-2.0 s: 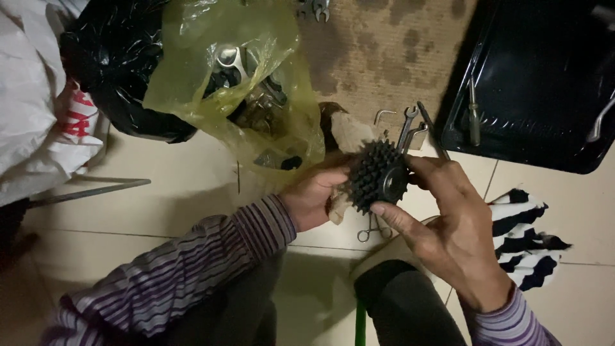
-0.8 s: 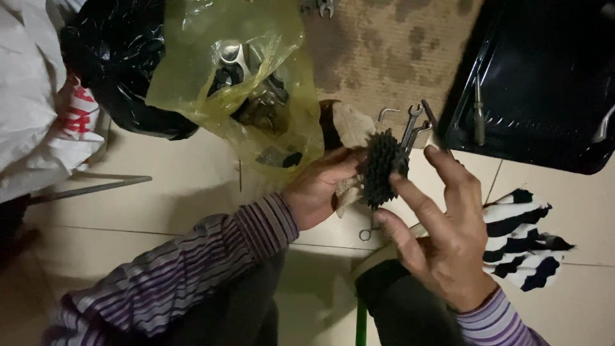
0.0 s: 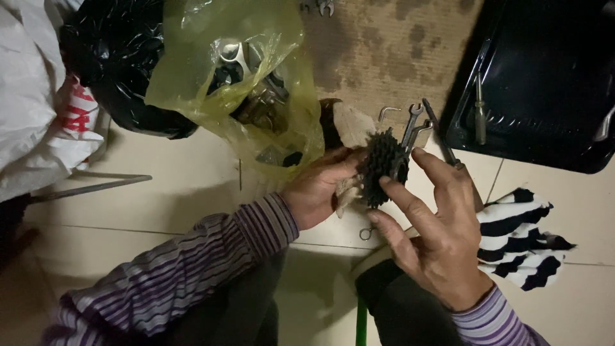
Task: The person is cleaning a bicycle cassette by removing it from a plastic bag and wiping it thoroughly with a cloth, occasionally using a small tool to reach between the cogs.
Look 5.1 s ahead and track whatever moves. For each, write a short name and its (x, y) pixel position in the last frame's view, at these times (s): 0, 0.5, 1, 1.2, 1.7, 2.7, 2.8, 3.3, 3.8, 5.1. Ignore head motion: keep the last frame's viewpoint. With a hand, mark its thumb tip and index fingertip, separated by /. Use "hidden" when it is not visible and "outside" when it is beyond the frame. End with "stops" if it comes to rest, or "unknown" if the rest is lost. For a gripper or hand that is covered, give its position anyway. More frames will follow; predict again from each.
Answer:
black bicycle cassette: (383, 169) (384, 170) (387, 171) (386, 172) (382, 167) (388, 168) (387, 166) (383, 171) (393, 177) (456, 184)
beige cleaning cloth: (352, 154) (352, 153) (355, 151) (354, 151) (349, 148) (354, 149) (354, 148) (352, 148) (362, 150) (365, 195)
left hand: (361, 159)/(373, 154) (360, 167)/(377, 151) (364, 165)/(377, 157) (363, 161)/(376, 157) (361, 154)/(380, 153) (359, 166)/(376, 153) (358, 170)/(371, 153) (362, 163)/(379, 155) (365, 164)/(375, 168) (374, 188)/(374, 185)
right hand: (371, 214)/(386, 180) (365, 214)/(379, 175) (362, 215)/(374, 174) (356, 218)/(370, 176) (389, 208)/(408, 181) (374, 191)/(383, 169) (377, 192)/(388, 169) (377, 209)/(407, 148) (387, 220)/(407, 154) (513, 179)/(459, 173)

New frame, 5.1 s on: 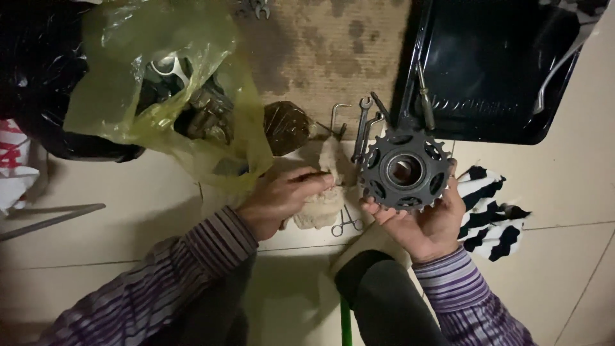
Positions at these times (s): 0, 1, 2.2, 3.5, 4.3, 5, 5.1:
black bicycle cassette: (405, 170) (404, 166) (418, 161) (414, 155) (412, 156) (362, 169) (356, 170)
beige cleaning cloth: (321, 192) (326, 193) (334, 195) (333, 197) (334, 197) (325, 178) (319, 176)
left hand: (327, 185)/(330, 182) (323, 184)/(336, 185) (335, 181)/(349, 186) (334, 180)/(343, 189) (335, 181)/(347, 180) (321, 147)/(345, 146) (317, 140)/(345, 140)
right hand: (452, 159)/(406, 160) (443, 156)/(401, 162) (470, 145)/(404, 143) (473, 149)/(426, 149) (463, 147)/(425, 149) (358, 206)/(398, 130) (348, 206)/(389, 134)

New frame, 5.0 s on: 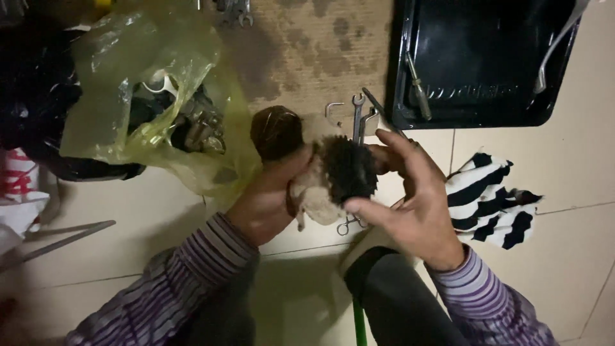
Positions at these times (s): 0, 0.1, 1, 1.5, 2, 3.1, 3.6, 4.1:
black bicycle cassette: (349, 171) (344, 173) (332, 168) (333, 168) (330, 169) (330, 173) (331, 175) (336, 173)
beige cleaning cloth: (313, 183) (307, 181) (303, 202) (304, 201) (304, 198) (301, 200) (303, 202) (310, 205)
left hand: (307, 152)/(332, 149) (302, 146)/(331, 143) (308, 167)/(324, 150) (317, 158)/(320, 130) (313, 167)/(324, 147) (313, 165)/(324, 148) (313, 167)/(329, 153) (309, 164)/(329, 155)
right hand: (348, 209)/(382, 129) (338, 210)/(373, 133) (344, 230)/(359, 133) (344, 209)/(336, 176) (337, 211)/(352, 140) (328, 211)/(344, 142) (326, 214)/(342, 140) (341, 207)/(353, 149)

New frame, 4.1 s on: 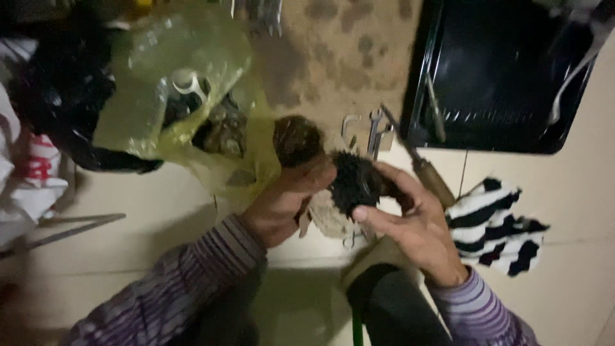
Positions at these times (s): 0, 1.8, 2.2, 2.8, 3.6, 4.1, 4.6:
black bicycle cassette: (354, 185) (299, 125) hidden hidden (324, 180) (339, 191) (354, 191)
beige cleaning cloth: (327, 213) hidden hidden hidden (343, 217) (348, 218) hidden
short black socket tool: hidden hidden hidden outside (359, 178) (367, 195) (376, 192)
left hand: (329, 174)/(347, 167) (297, 165)/(304, 89) unknown
right hand: (356, 218)/(371, 163) outside outside outside (370, 205)/(368, 170) (374, 217)/(374, 183) (380, 211)/(378, 188)

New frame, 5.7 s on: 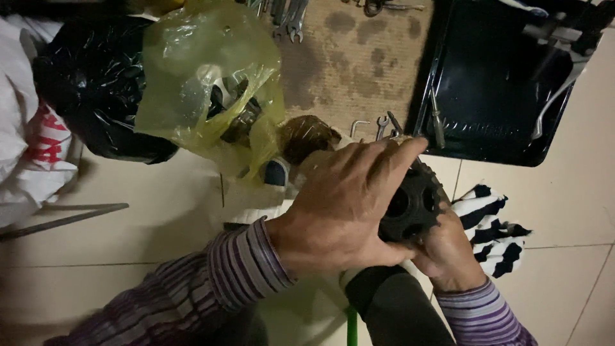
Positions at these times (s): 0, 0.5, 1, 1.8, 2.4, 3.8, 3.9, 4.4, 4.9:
black bicycle cassette: (410, 202) (401, 200) (389, 188) (386, 195) (409, 203) (400, 205) (398, 202) (399, 205) (387, 200)
left hand: (411, 247)/(419, 137) (406, 247)/(406, 138) (395, 233)/(401, 152) (377, 222)/(395, 161) (423, 248)/(416, 147) (413, 244)/(408, 151) (413, 244)/(404, 148) (410, 248)/(404, 151) (399, 245)/(405, 152)
right hand: (407, 219)/(402, 188) (417, 218)/(412, 198) (405, 214)/(400, 190) (402, 216)/(400, 199) (423, 213)/(406, 205) (415, 224)/(409, 213) (414, 223)/(409, 213) (400, 240)/(396, 223) (411, 201)/(388, 204)

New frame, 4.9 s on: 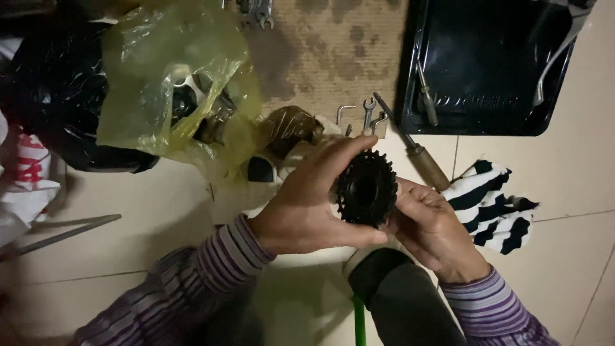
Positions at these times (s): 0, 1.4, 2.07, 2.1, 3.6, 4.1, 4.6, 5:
left hand: (378, 236)/(377, 136) (356, 210)/(366, 147) (357, 214)/(373, 153) (357, 214)/(372, 152) (359, 220)/(369, 159) (356, 218)/(363, 150) stops
right hand: (394, 187)/(371, 192) (380, 202)/(380, 179) (386, 194)/(375, 198) (385, 196)/(376, 193) (384, 201)/(376, 197) (390, 191)/(377, 204) (384, 206)/(378, 183) (384, 212)/(382, 186)

